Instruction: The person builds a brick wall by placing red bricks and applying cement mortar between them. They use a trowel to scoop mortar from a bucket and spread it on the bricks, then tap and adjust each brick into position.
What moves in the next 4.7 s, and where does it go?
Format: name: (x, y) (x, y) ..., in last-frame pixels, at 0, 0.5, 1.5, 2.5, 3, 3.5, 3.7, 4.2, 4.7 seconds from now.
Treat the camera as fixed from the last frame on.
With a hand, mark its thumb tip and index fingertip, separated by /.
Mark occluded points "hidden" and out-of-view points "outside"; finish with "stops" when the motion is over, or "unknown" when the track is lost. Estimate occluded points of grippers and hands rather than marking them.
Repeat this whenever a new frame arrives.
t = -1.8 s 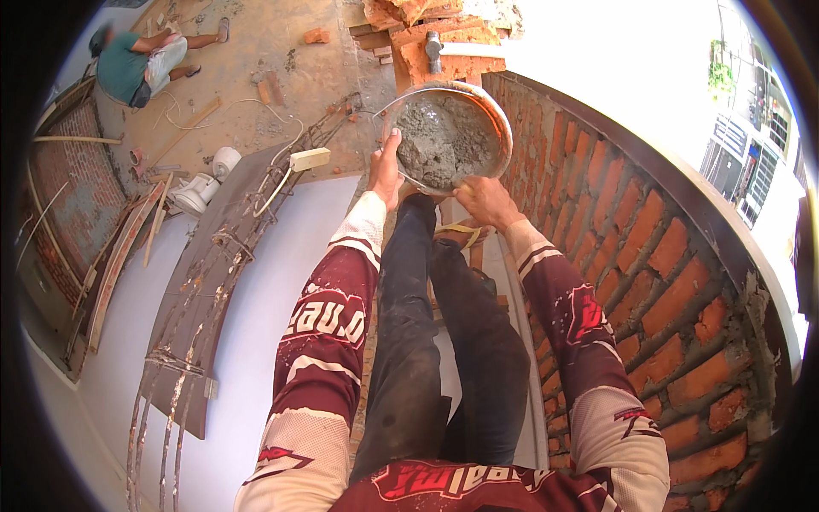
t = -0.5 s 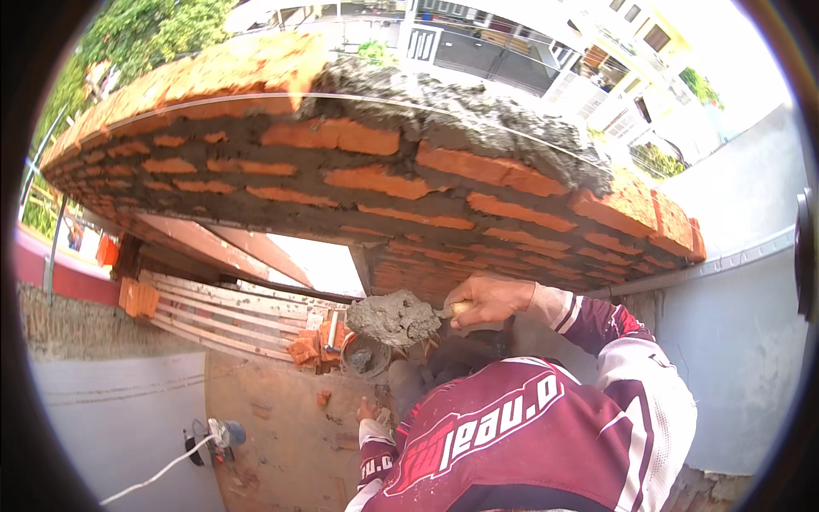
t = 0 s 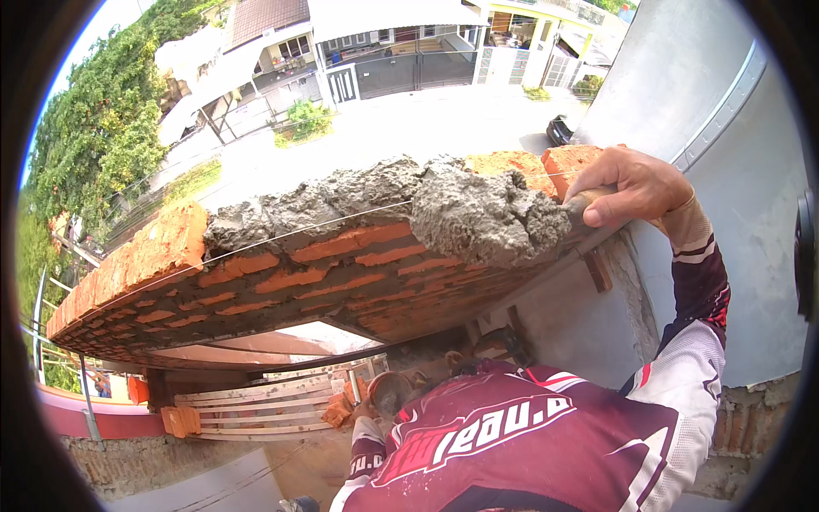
steel trowel with wooden handle: (525, 215) (524, 143) (521, 141) (279, 166) (263, 178) (400, 137) (447, 133) (540, 138) (571, 91)
left hand: (366, 399)/(368, 404) (371, 403)/(373, 407) (368, 402)/(371, 406) (383, 407)/(387, 408) (390, 419)/(393, 421) (388, 414)/(390, 416) (383, 410)/(386, 413) (383, 405)/(384, 407) (381, 402)/(383, 405)
right hand: (582, 222)/(572, 213) (567, 161)/(567, 149) (579, 151)/(575, 148) (298, 132)/(305, 110) (245, 138)/(280, 119) (401, 96)/(421, 86) (462, 102)/(471, 97) (568, 118)/(566, 109) (616, 92)/(619, 88)

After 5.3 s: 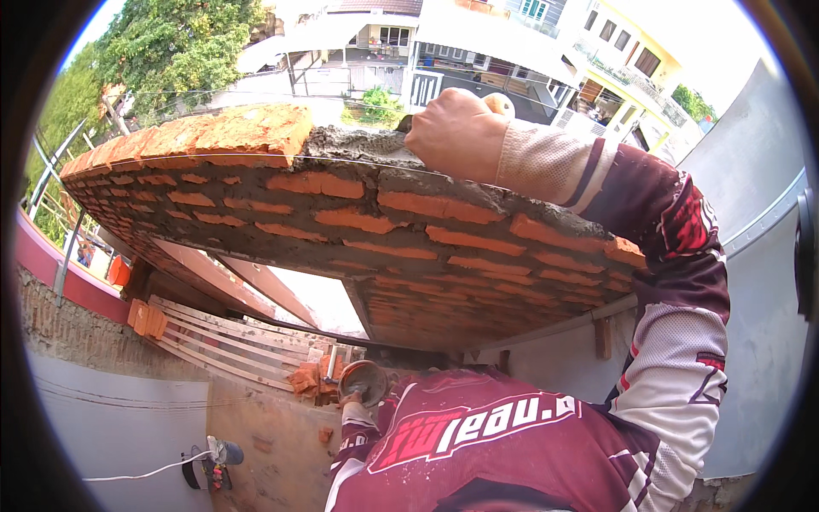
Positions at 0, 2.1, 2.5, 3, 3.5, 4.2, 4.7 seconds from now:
steel trowel with wooden handle: (409, 124) (551, 358) (400, 373) (368, 376) (379, 385) (367, 375) (380, 386)
left hand: (357, 388)/(358, 391) (403, 415)/(394, 424) (433, 413)/(413, 422) (442, 406)/(424, 415) stops
right hand: (446, 147)/(457, 152) (562, 372)/(563, 371) (410, 366)/(410, 362) (382, 367)/(383, 366) (386, 380)/(391, 377) (381, 363)/(376, 363) (385, 379)/(390, 375)

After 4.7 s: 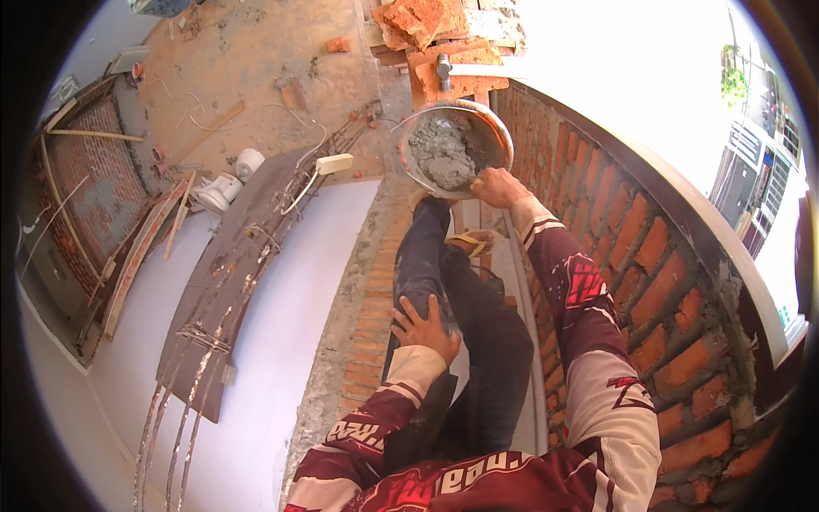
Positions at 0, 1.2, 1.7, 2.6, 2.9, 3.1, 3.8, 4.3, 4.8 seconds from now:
steel trowel with wooden handle: (458, 172) (459, 174) (469, 183) hidden outside outside outside hidden outside
right hand: (476, 184)/(483, 186) (476, 187)/(485, 190) (496, 214)/(500, 208) unknown

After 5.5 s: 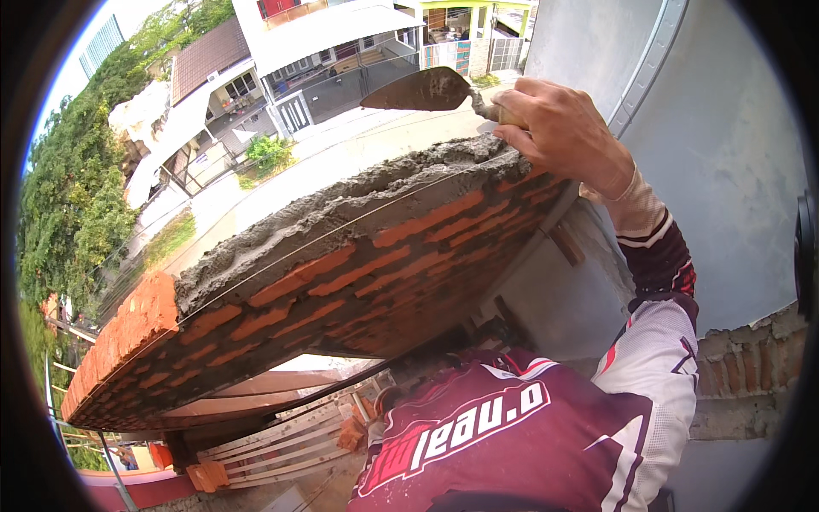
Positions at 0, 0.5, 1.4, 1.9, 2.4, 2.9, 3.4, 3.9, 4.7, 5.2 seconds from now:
steel trowel with wooden handle: (442, 92) (549, 216) (405, 358) (392, 398) (407, 401) (402, 413) (398, 403) (401, 398) (410, 400) (410, 402)
right hand: (510, 126)/(509, 109) (560, 234)/(546, 230) (413, 354)/(409, 345) (402, 388)/(403, 385) (409, 386)/(407, 385) (406, 402)/(403, 401) (404, 393)/(404, 390) (396, 386)/(396, 384) (410, 389)/(411, 386) (411, 391)/(413, 387)

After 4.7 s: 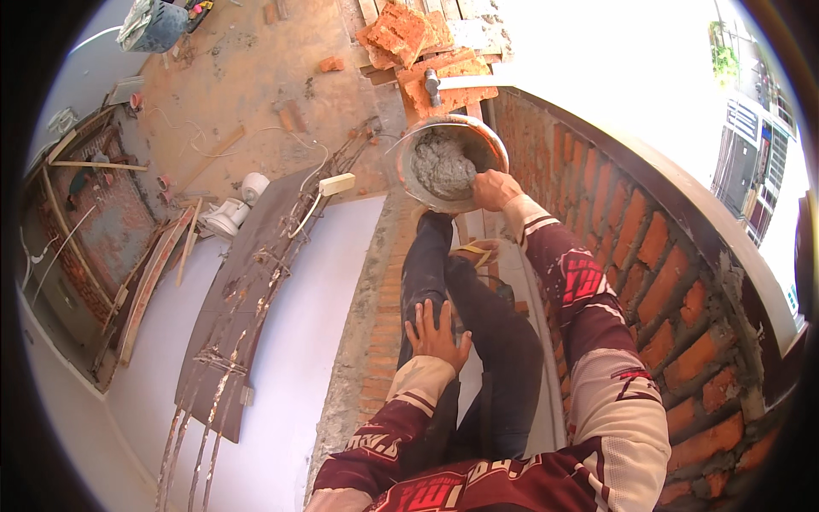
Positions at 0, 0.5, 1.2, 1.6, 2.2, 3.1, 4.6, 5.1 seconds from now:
steel trowel with wooden handle: (458, 177) (455, 181) (463, 158) (455, 181) (454, 180) (458, 182) outside outside
right hand: (482, 192)/(485, 191) (481, 199)/(483, 197) (485, 176)/(486, 175) (487, 202)/(485, 190) (473, 193)/(478, 194) (474, 195)/(481, 196) outside outside

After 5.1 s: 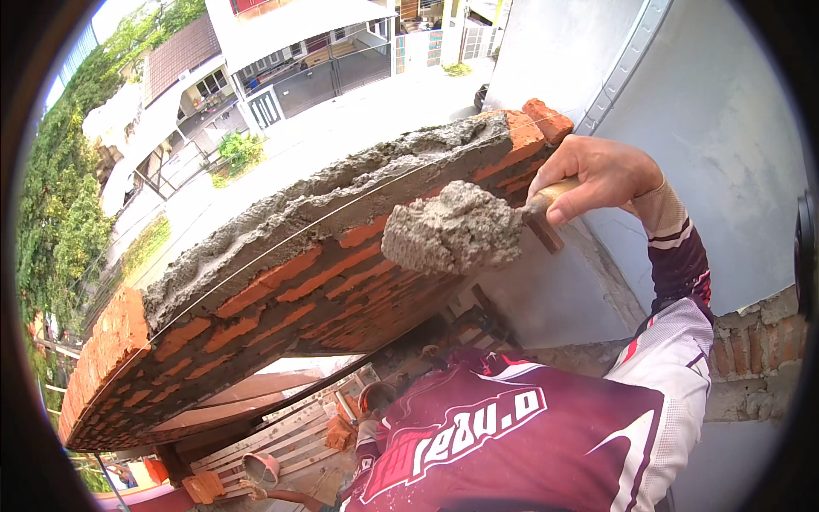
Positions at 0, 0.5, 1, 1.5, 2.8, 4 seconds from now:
steel trowel with wooden handle: (484, 223) (532, 102) (551, 80) (527, 90) (420, 343) (377, 398)
left hand: (371, 415)/(361, 417) (361, 393)/(349, 394) (361, 394)/(350, 394) (361, 396)/(350, 397) (430, 406)/(421, 410) (446, 384)/(439, 396)
right hand: (551, 225)/(539, 207) (574, 111)/(577, 103) (589, 91)/(586, 89) (586, 134)/(586, 115) (445, 333)/(444, 327) (379, 391)/(377, 388)

